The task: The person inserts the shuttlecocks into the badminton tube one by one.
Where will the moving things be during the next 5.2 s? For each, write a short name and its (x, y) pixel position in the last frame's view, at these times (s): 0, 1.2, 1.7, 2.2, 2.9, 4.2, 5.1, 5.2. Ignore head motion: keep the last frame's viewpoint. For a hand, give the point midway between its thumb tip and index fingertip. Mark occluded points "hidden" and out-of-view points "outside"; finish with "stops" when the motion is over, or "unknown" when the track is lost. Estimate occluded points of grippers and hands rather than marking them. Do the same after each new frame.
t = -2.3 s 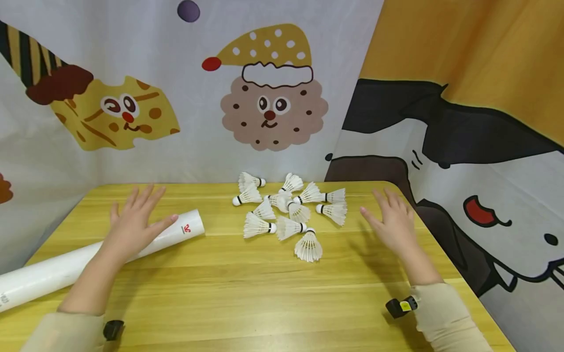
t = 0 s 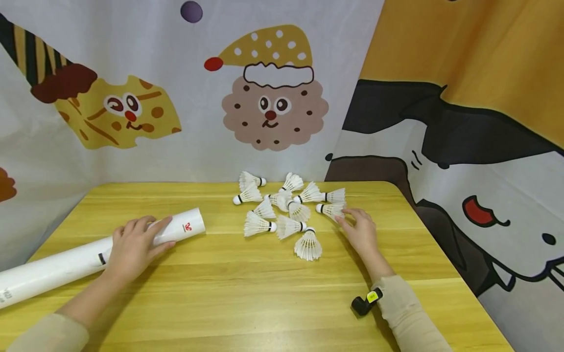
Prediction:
white badminton tube: (99, 257) (99, 257) (105, 248) (124, 237) (144, 232) (159, 228) stops
white shuttlecock: (330, 210) (331, 212) (330, 210) (329, 206) (325, 199) (286, 187) (260, 198) (258, 199)
left hand: (173, 232) (173, 232) (179, 223) (188, 215) (204, 211) (218, 214) stops
right hand: (341, 214) (344, 214) (344, 214) (343, 212) (341, 205) (303, 194) (271, 201) (269, 202)

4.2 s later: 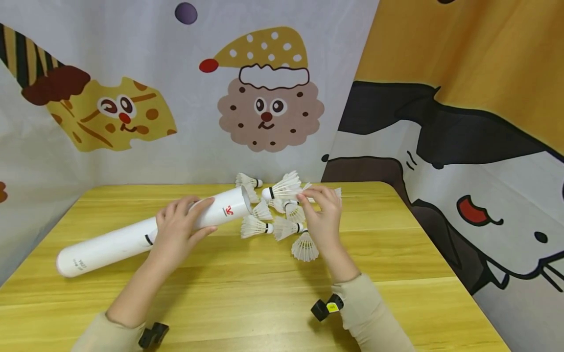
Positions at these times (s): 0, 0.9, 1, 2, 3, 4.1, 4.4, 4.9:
white shuttlecock: (283, 189) (256, 200) (255, 200) (251, 202) hidden hidden hidden hidden
right hand: (299, 196) (267, 203) (266, 204) (253, 211) (249, 210) (259, 209) (277, 204) (301, 201)

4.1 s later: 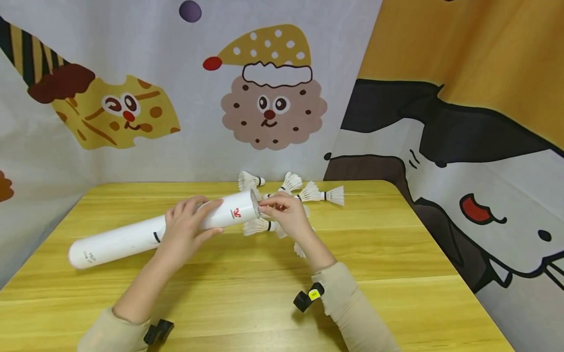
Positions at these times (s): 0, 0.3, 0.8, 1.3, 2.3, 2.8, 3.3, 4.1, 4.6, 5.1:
white shuttlecock: (300, 211) (300, 211) (300, 211) (300, 211) (299, 210) (298, 211) (303, 212) (297, 203) (284, 203) (268, 206)
white shuttlecock: hidden (289, 226) (289, 226) (289, 226) (289, 226) (289, 226) (297, 238) (293, 228) stops
white shuttlecock: (300, 249) (300, 249) (300, 249) (300, 249) (300, 249) (300, 249) (320, 252) stops
right hand: (262, 207) (280, 202) (304, 199) (308, 205) (310, 207) (309, 206) (313, 202) (311, 192) (302, 191) (281, 193)

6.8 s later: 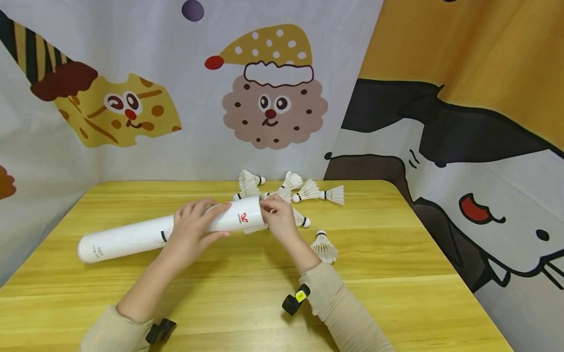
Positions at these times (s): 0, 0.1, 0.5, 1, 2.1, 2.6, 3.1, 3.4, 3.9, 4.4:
right hand: (258, 207) (259, 206) (260, 205) (268, 198) (336, 183) (348, 190) (348, 196) stops

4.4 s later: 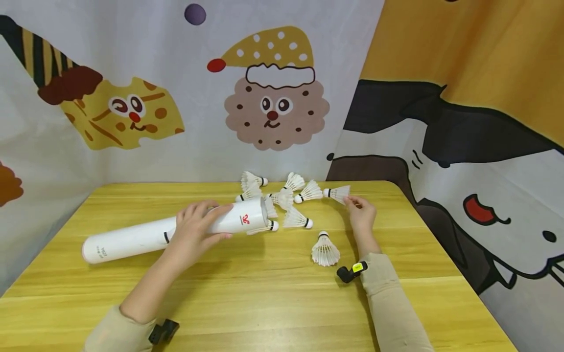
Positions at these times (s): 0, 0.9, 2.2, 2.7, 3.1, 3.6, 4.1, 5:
white shuttlecock: (337, 194) (312, 183) (272, 210) (268, 211) (267, 208) hidden hidden hidden
right hand: (349, 198) (327, 189) (283, 217) (274, 221) (267, 221) (264, 220) (263, 221) (299, 193)

